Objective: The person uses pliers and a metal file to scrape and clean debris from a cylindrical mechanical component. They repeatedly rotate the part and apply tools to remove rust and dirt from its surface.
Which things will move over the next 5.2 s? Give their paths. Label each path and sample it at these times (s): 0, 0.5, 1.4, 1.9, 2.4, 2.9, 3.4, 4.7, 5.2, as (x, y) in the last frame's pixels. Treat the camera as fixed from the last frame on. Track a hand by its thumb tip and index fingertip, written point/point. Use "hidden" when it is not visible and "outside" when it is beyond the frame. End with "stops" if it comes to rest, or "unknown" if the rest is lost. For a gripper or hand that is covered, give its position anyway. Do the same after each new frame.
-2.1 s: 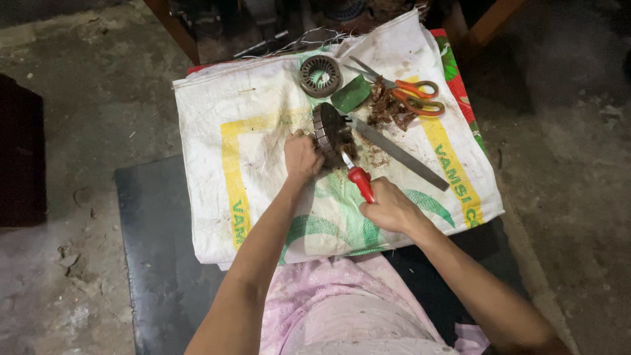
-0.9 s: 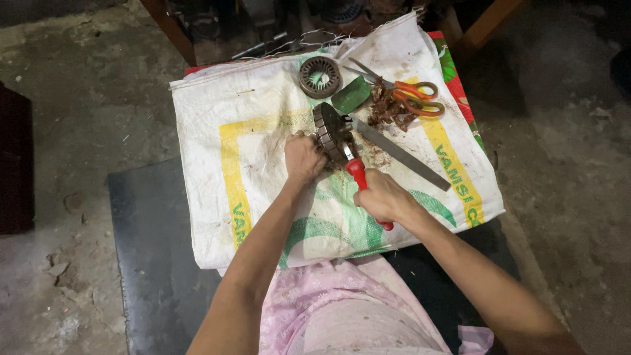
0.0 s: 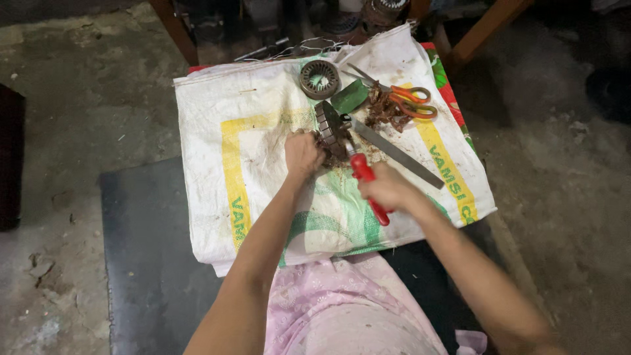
red-handled pliers: (365, 177) (383, 171) (393, 167) (405, 137) (385, 106) (381, 105) (382, 107) (379, 105) (383, 135)
rusty motor core with shaft: (331, 134) (338, 136) (346, 122) (344, 128) (344, 133) (342, 130) (341, 127) (344, 125) (336, 117)
left hand: (320, 151)/(314, 146) (324, 142)/(316, 142) (352, 144)/(350, 152) (351, 150)/(349, 156) (318, 145)/(318, 144) (318, 132)/(317, 118) (315, 117)/(320, 111) (322, 103)/(323, 112) (325, 112)/(322, 115)
right hand: (365, 194)/(364, 187) (386, 181)/(377, 179) (397, 174)/(388, 175) (385, 147)/(394, 142) (371, 134)/(377, 121) (367, 131)/(373, 119) (366, 131)/(374, 119) (363, 126)/(371, 111) (396, 156)/(393, 134)

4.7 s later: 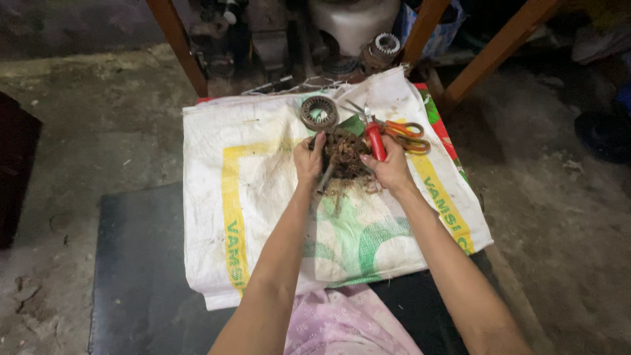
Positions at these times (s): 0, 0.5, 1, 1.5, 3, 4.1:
red-handled pliers: (375, 138) (379, 164) (346, 168) (340, 181) (387, 155) (384, 165)
right hand: (360, 156)/(367, 143) (390, 184)/(388, 163) (341, 191)/(344, 174) (338, 203)/(338, 190) (393, 168)/(385, 166) (400, 185)/(400, 183)

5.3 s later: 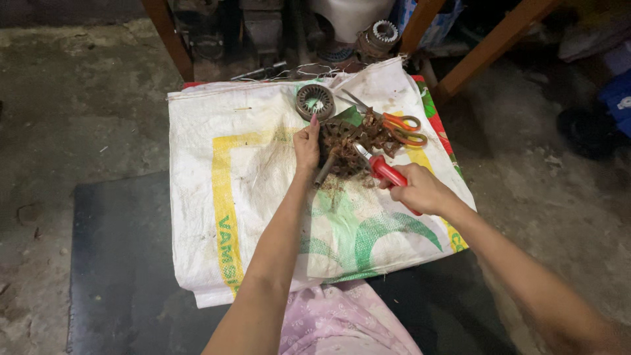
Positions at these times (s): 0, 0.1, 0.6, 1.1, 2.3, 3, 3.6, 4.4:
red-handled pliers: (385, 171) (387, 171) (391, 169) (388, 171) (382, 163) (376, 136) (372, 132) (383, 138)
right hand: (396, 195)/(389, 188) (392, 193)/(384, 185) (396, 181)/(385, 178) (390, 182)/(388, 182) (406, 188)/(402, 169) (400, 153)/(396, 126) (395, 151)/(396, 127) (393, 153)/(400, 133)

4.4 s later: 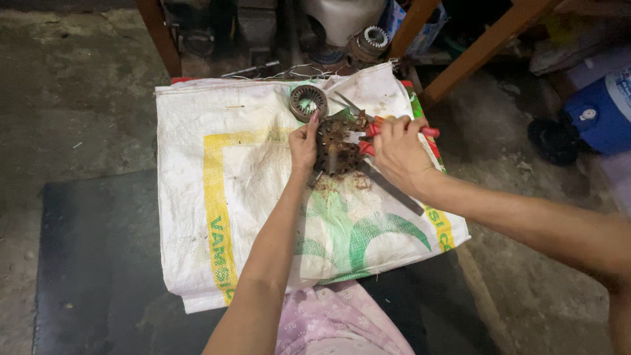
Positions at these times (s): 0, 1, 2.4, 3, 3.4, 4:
red-handled pliers: (379, 138) (386, 156) (374, 179) (370, 172) (370, 176) (370, 169)
rusty motor core with shaft: (338, 147) (342, 148) (331, 161) (332, 162) (332, 163) (330, 167)
left hand: (315, 119)/(318, 141) (318, 114)/(317, 139) (345, 188)/(325, 146) (343, 190)/(327, 148) (345, 192)/(328, 151) (325, 125)/(307, 143)
right hand: (388, 153)/(395, 133) (404, 176)/(393, 162) (387, 203)/(383, 187) (386, 194)/(383, 179) (377, 191)/(376, 174) (389, 183)/(384, 169)

